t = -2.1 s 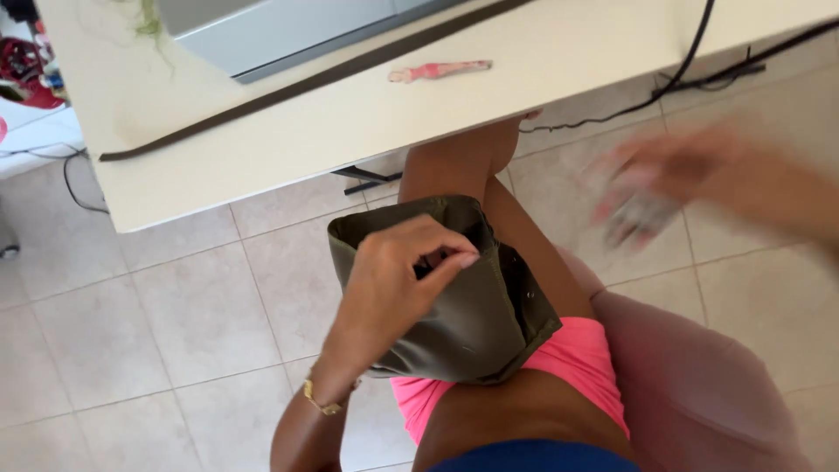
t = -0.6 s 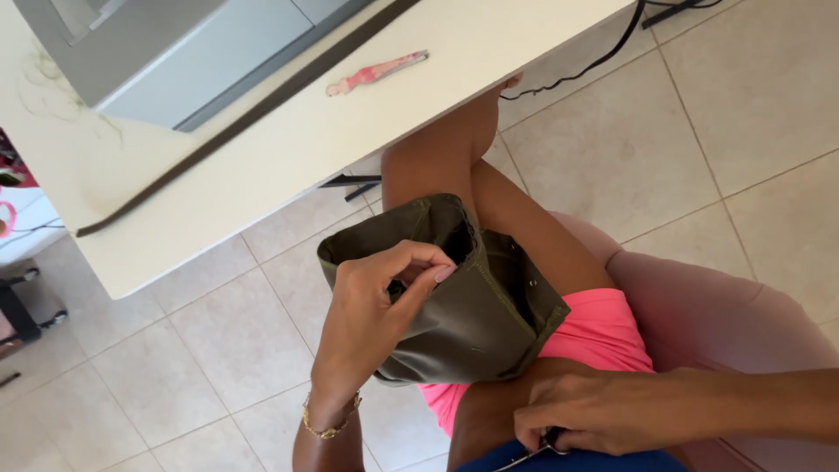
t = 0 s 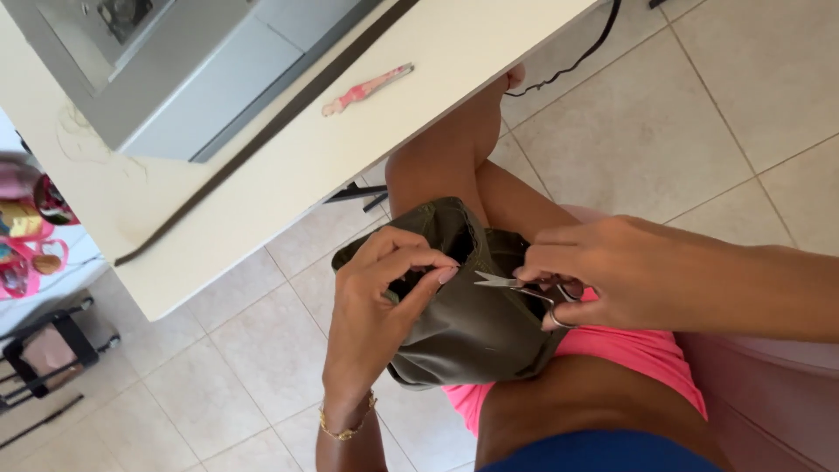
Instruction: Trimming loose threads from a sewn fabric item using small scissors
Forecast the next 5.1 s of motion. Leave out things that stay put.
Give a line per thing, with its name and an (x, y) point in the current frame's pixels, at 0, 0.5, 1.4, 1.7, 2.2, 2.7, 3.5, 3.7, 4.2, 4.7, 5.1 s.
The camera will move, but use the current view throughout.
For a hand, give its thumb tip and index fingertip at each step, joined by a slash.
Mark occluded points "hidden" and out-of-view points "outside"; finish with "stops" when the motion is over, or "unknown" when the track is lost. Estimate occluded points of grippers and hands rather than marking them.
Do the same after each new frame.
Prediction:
olive green fabric bag: (456, 302) (467, 301) (479, 299) (482, 301) (490, 301) (489, 303) (461, 309) (469, 300) stops
small metal scissors: (519, 287) (496, 279) (556, 212) (534, 254) (505, 267) (507, 268) (524, 258) (516, 262) (522, 250) (509, 256) (513, 255)
left hand: (449, 269)/(454, 262) (455, 268)/(459, 260) (494, 258)/(462, 247) (481, 241)/(460, 269) (492, 233)/(473, 250) (498, 233)/(482, 250) (491, 255)/(481, 235) (493, 247)/(485, 248) (467, 227)/(469, 226) (478, 244)/(471, 249) (476, 238)/(471, 243)
right hand: (557, 324)/(530, 292) (529, 304)/(513, 281) (578, 251)/(573, 222) (565, 289)/(549, 260) (534, 301)/(509, 263) (531, 295)/(513, 268) (548, 289)/(529, 254) (544, 288)/(520, 258) (553, 270)/(528, 251) (538, 273)/(516, 249) (542, 260)/(516, 252)

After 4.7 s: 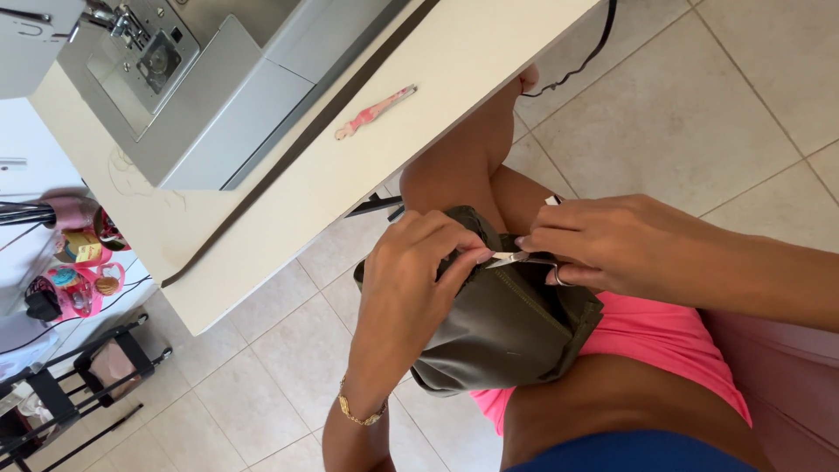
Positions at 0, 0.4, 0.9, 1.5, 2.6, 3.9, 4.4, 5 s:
olive green fabric bag: (482, 304) (483, 305) (473, 306) (447, 319) (452, 290) (470, 279) (473, 273) (480, 272)
small metal scissors: (522, 260) (525, 258) (524, 233) (513, 278) (549, 277) (541, 322) (534, 387) (534, 382)
left hand: (485, 250)/(479, 254) (481, 244)/(478, 249) (461, 294)/(460, 292) (471, 346)/(472, 344) (515, 332)/(501, 314) (496, 356)/(497, 345) (495, 361)/(506, 340) (506, 367)/(510, 342)
right hand: (552, 275)/(528, 251) (555, 261)/(528, 255) (544, 258)/(516, 221) (496, 322)/(510, 300) (520, 313)/(526, 286) (537, 427)/(524, 389) (520, 445)/(531, 417) (511, 426)/(531, 418)

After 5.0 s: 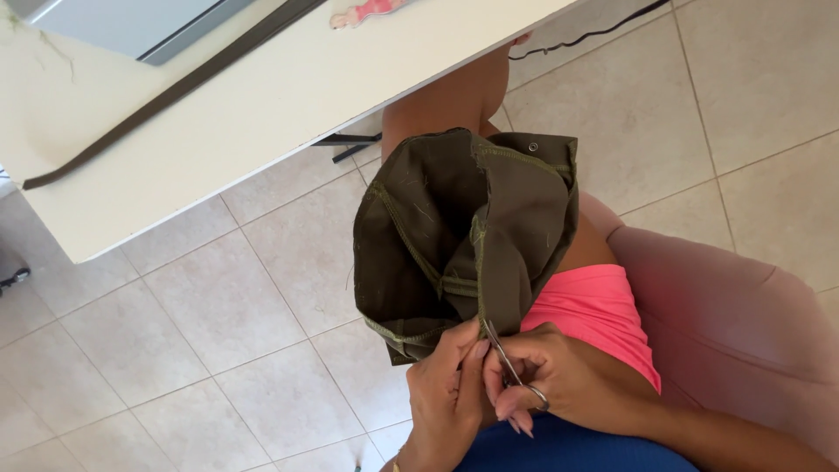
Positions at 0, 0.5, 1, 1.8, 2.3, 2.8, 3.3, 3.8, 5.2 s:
olive green fabric bag: (464, 240) (467, 241) (469, 243) (471, 242) (472, 244) (474, 242) (473, 243) (483, 241) (482, 244)
small metal scissors: (509, 364) (510, 363) (513, 357) (519, 356) (521, 353) (526, 346) (545, 345) (525, 353) (533, 340)
left hand: (479, 346)/(485, 320) (481, 347)/(485, 307) (480, 353)/(489, 318) (478, 355)/(492, 315) (477, 359)/(500, 325) (476, 362)/(499, 330) (475, 359)/(478, 317) (490, 339)/(490, 285) (487, 351)/(476, 291)
right hand: (481, 409)/(499, 401) (483, 407)/(502, 404) (489, 401)/(511, 405) (497, 401)/(517, 404) (496, 391)/(520, 399) (503, 386)/(522, 392) (525, 389)/(540, 392) (501, 397)/(523, 397) (543, 369)/(521, 385)

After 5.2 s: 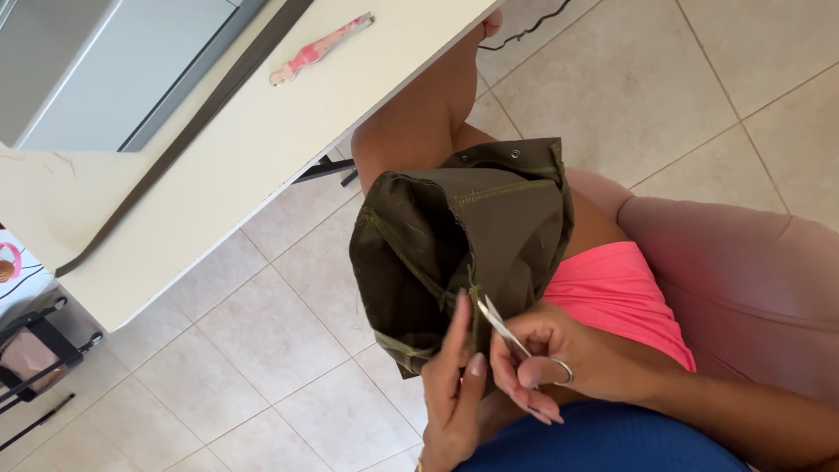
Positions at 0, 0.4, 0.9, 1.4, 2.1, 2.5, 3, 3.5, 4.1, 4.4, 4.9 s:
olive green fabric bag: (460, 250) (461, 251) (462, 251) (462, 251) (463, 252) (462, 251) (464, 254) (431, 277) (420, 301) (413, 304) (437, 229)
small metal scissors: (515, 341) (515, 345) (523, 330) (515, 344) (516, 342) (513, 341) (521, 339) (497, 195) (498, 221) (526, 212) (292, 279)
left hand: (479, 356)/(463, 297) (481, 359)/(466, 297) (487, 361)/(480, 304) (481, 361)/(463, 294) (485, 365)/(472, 304) (489, 368)/(477, 306) (493, 373)/(485, 309) (510, 392)/(466, 349) (399, 346)/(356, 397) (410, 401)/(368, 417) (474, 336)/(464, 354)
right hand: (521, 371)/(515, 386) (512, 378)/(513, 395) (519, 360)/(507, 376) (508, 375)/(509, 392) (510, 371)/(508, 389) (491, 378)/(517, 386) (498, 380)/(519, 381) (515, 285)/(465, 280) (489, 258)/(482, 237) (509, 271)/(495, 252) (302, 264)/(305, 273)

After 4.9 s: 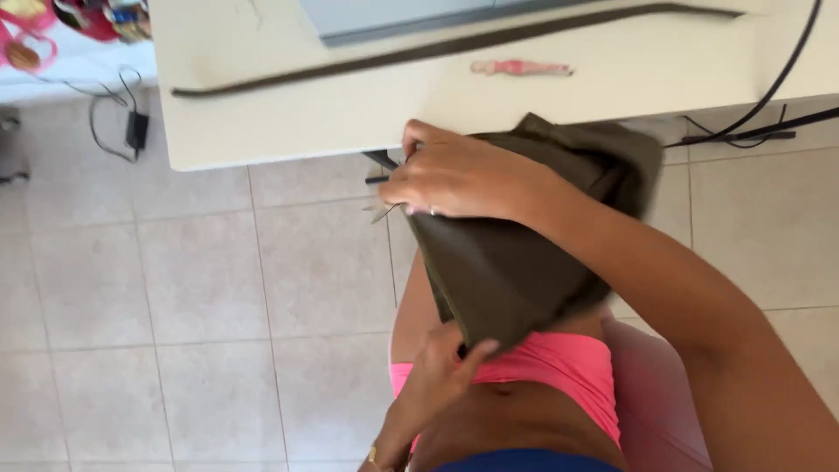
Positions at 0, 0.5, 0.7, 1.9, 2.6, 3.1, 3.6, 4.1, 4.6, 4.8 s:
olive green fabric bag: (527, 236) (536, 220) (538, 221) (558, 233) stops
small metal scissors: (393, 206) (592, 328) (509, 361) (518, 379) (521, 372) stops
left hand: (493, 341)/(471, 354) (471, 329)/(475, 327) (481, 332)/(488, 329) (508, 338)/(527, 334) (508, 345)/(527, 322) (505, 351)/(522, 324) (502, 350)/(522, 321) stops
right hand: (406, 199)/(410, 206) (539, 242)/(524, 250) (506, 407)/(493, 396) (482, 405)/(500, 402) (487, 393)/(501, 399) (493, 385)/(502, 393) (495, 384)/(504, 393) (492, 387)/(506, 394) stops

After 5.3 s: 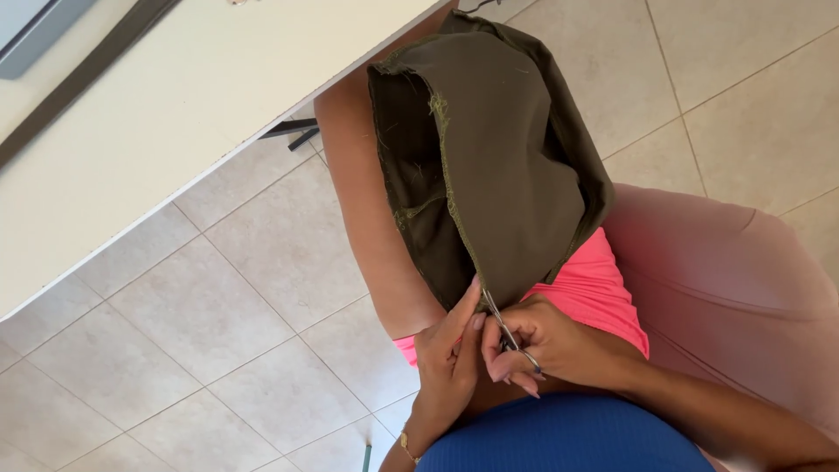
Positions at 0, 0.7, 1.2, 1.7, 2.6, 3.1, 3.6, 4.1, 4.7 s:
small metal scissors: (507, 332) (508, 334) (508, 329) (507, 321) (516, 321) (509, 315) stops
left hand: (476, 319)/(478, 281) (477, 318)/(479, 279) (477, 318)/(480, 280) (475, 321)/(476, 286) (477, 318)/(478, 277) (476, 320)/(474, 280) (478, 299)/(482, 279) stops
right hand: (483, 373)/(497, 372) (486, 372)/(502, 371) (488, 367)/(501, 367) (485, 357)/(505, 365) (502, 362)/(519, 367) (491, 350)/(510, 358) (488, 349)/(509, 360) (487, 355)/(507, 360) (487, 345)/(508, 355)

